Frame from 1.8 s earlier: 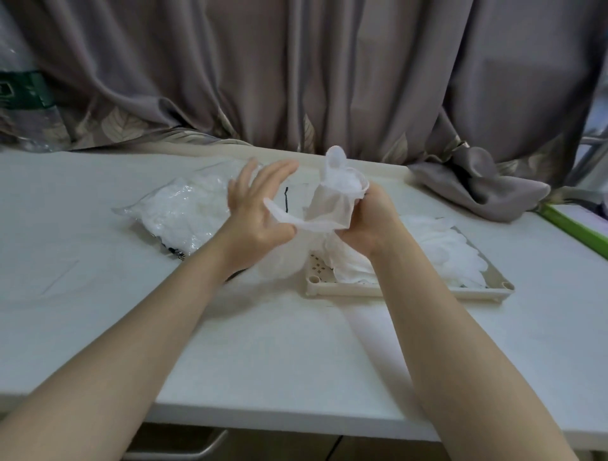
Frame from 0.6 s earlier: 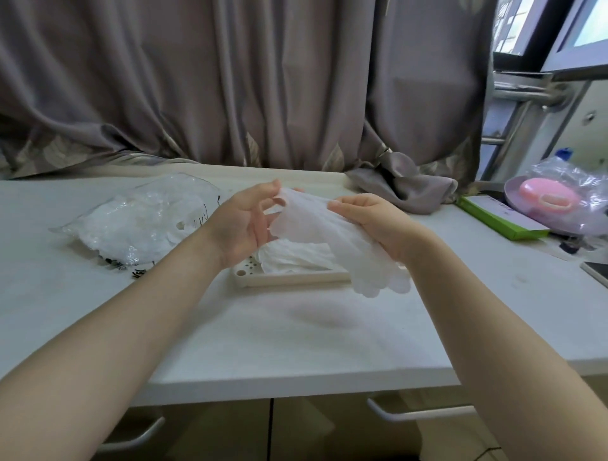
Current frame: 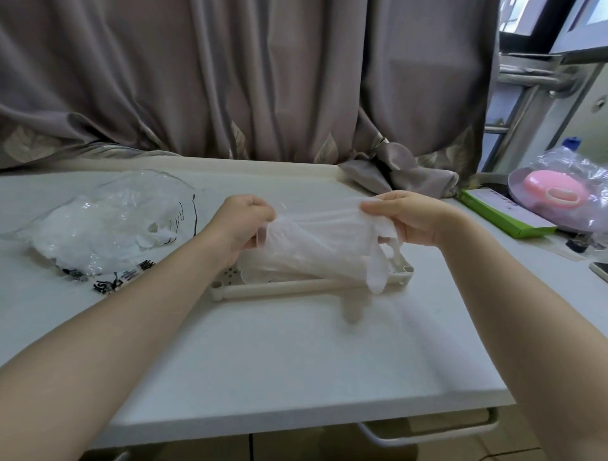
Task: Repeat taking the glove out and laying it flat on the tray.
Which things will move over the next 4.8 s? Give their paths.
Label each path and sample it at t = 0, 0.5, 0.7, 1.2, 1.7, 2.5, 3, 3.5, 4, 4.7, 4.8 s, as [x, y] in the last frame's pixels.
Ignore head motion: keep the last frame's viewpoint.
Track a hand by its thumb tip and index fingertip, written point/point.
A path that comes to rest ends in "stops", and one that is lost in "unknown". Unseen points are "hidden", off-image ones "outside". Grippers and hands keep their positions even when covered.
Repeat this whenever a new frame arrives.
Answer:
translucent white glove: [323, 238] [312, 242] [307, 251] [308, 244] [302, 248] stops
translucent white glove: hidden hidden hidden hidden hidden hidden [199, 212] [277, 235] [282, 254] [306, 229] [317, 213]
clear plastic glove bag: [114, 228] [114, 228] [114, 228] [114, 228] [114, 228] [126, 225] [127, 226] [110, 224] stops
left hand: [273, 217]/[275, 216] [240, 210]/[253, 209] [295, 204]/[303, 199] [296, 265]/[260, 227] [177, 227]/[186, 216] [168, 236]/[178, 207] [166, 249]/[168, 246] [270, 266]/[273, 227] [260, 236]/[273, 255] [259, 211]/[265, 216] [269, 195]/[279, 198]
right hand: [358, 207]/[353, 218] [326, 205]/[335, 202] [305, 221]/[302, 205] [327, 277]/[349, 218] [214, 203]/[216, 210] [194, 223]/[174, 221] [259, 192]/[255, 185] [304, 180]/[305, 180] [323, 193]/[325, 193] [347, 201]/[345, 218] [353, 182]/[351, 199]

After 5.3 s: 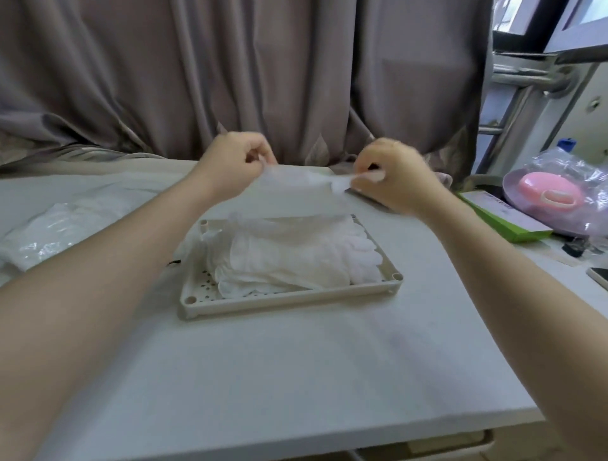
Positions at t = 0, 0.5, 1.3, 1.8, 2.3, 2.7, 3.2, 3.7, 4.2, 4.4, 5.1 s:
translucent white glove: [304, 185] [293, 253] [290, 252] [291, 258] stops
translucent white glove: hidden hidden hidden hidden hidden [131, 236] [129, 247] [161, 267] [252, 258] [282, 257] [297, 189]
clear plastic glove bag: [81, 226] [81, 226] [81, 226] [81, 226] [73, 238] [78, 239] stops
left hand: [262, 161]/[272, 167] [237, 233]/[244, 243] [273, 282]/[248, 230] [135, 241]/[150, 231] [132, 252]/[159, 227] [157, 252]/[158, 260] [156, 235]/[151, 238] [220, 198]/[211, 215] [244, 236]/[225, 240] [239, 221]/[235, 209] [251, 144]/[256, 160]
right hand: [353, 181]/[357, 177] [313, 232]/[329, 231] [308, 287]/[332, 220] [199, 245]/[174, 243] [160, 248]/[153, 255] [206, 197]/[189, 219] [176, 201]/[186, 205] [251, 180]/[273, 163] [306, 213]/[287, 223] [350, 235]/[336, 244] [349, 175]/[335, 184]

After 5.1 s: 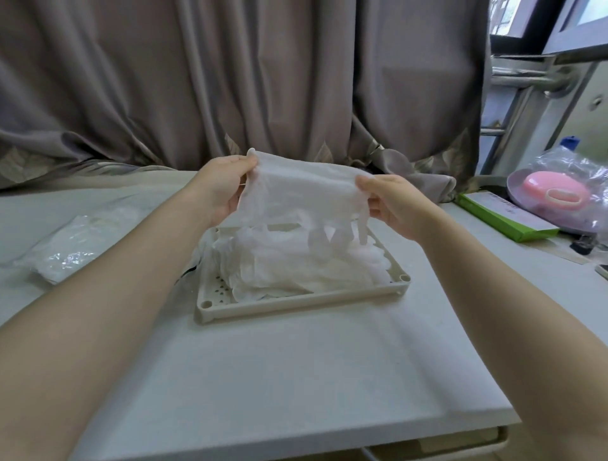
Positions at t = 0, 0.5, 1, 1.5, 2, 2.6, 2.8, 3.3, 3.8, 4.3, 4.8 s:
translucent white glove: [306, 195] [302, 242] [298, 263] [285, 261] stops
translucent white glove: hidden hidden hidden hidden hidden hidden hidden [178, 222] [208, 239] [256, 266] [284, 250]
clear plastic glove bag: [90, 238] [90, 238] [90, 238] [90, 238] [90, 238] [96, 244] [97, 244] [83, 249] stops
left hand: [259, 153]/[265, 168] [251, 210]/[246, 229] [302, 252]/[289, 239] [261, 232]/[263, 226] [167, 251]/[163, 226] [164, 248]/[171, 253] [164, 248]/[152, 271] [154, 250]/[161, 234] [193, 186]/[198, 188] [239, 172]/[255, 204] [274, 142]/[263, 185]
right hand: [354, 180]/[341, 189] [338, 216]/[361, 223] [293, 257]/[292, 236] [280, 219]/[293, 207] [190, 251]/[179, 246] [176, 266]/[182, 262] [180, 265]/[181, 267] [195, 194]/[198, 199] [236, 155]/[236, 177] [268, 157]/[260, 186] [271, 219]/[276, 207]

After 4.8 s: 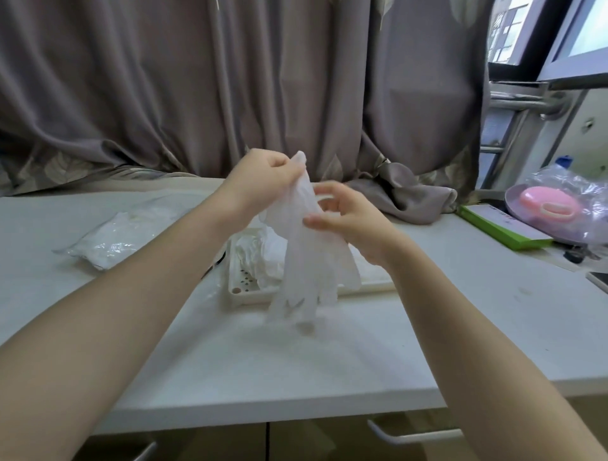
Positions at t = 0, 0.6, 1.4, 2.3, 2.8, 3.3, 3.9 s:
translucent white glove: [309, 242] [334, 203] [312, 251] [313, 253] [343, 254] stops
clear plastic glove bag: [128, 233] [128, 233] [128, 233] [128, 233] [154, 238] [161, 236] [182, 239]
left hand: [304, 152]/[292, 188] [290, 165]/[283, 160] [275, 220]/[281, 218] [295, 268]/[276, 233] [155, 229]/[153, 226] [122, 224]/[134, 232] [141, 227]/[152, 223]
right hand: [299, 215]/[302, 207] [355, 183]/[361, 194] [326, 229]/[321, 214] [321, 279]/[346, 217] [214, 244]/[205, 252] [180, 247]/[165, 239] [182, 240]/[186, 245]

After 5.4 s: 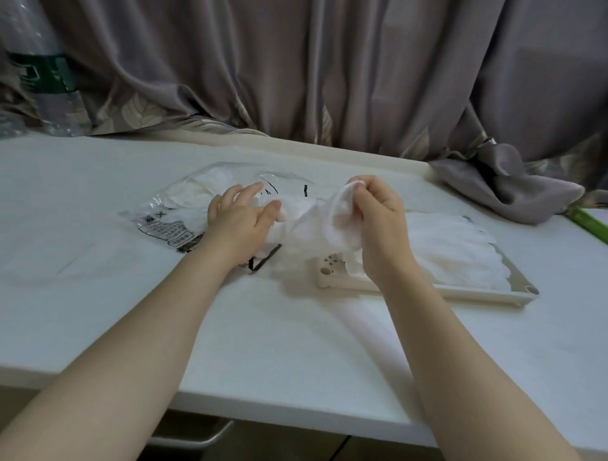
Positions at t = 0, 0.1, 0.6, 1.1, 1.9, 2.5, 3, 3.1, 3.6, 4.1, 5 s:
translucent white glove: [321, 226] [342, 227] [365, 202] [379, 206] [435, 242] [418, 255] [408, 238] [411, 241] [439, 246] stops
left hand: [274, 199]/[280, 214] [270, 211]/[269, 227] [381, 117]/[377, 190] [393, 152]/[402, 157] [376, 206]/[401, 216] [422, 209]/[420, 189] [382, 258]/[354, 216] [385, 247]/[371, 205] [276, 213]/[281, 187] [277, 210]/[278, 207] [283, 199]/[273, 188]
right hand: [350, 190]/[349, 195] [364, 186]/[367, 192] [392, 145]/[372, 157] [401, 171]/[400, 201] [477, 226]/[483, 232] [411, 218]/[415, 186] [418, 260]/[446, 221] [416, 242]/[447, 209] [297, 210]/[295, 207] [291, 211]/[297, 197] [291, 179]/[290, 185]

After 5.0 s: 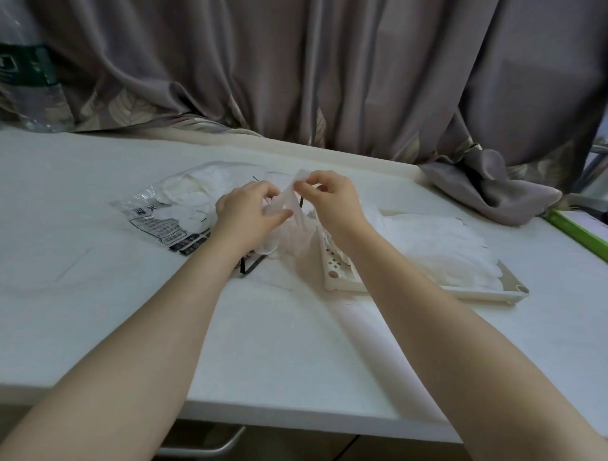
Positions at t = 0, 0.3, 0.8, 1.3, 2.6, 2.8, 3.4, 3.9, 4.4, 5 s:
translucent white glove: [290, 217] [314, 188] [363, 219] [409, 224] [460, 261] [464, 248] [425, 219] [422, 249] [430, 246] [404, 244]
left hand: [288, 203]/[277, 191] [279, 219]/[268, 210] [310, 211]/[293, 179] [370, 207]/[392, 207] [478, 203]/[473, 220] [431, 187]/[440, 189] [388, 207]/[383, 203] [424, 228]/[406, 196] [410, 274]/[390, 221] [382, 254]/[355, 226]
right hand: [297, 182]/[296, 189] [348, 160]/[344, 163] [409, 188]/[418, 193] [458, 210]/[466, 215] [467, 192]/[451, 212] [469, 239]/[466, 239] [460, 209]/[485, 220] [430, 247]/[431, 228] [453, 233]/[460, 224] [421, 276]/[440, 223]

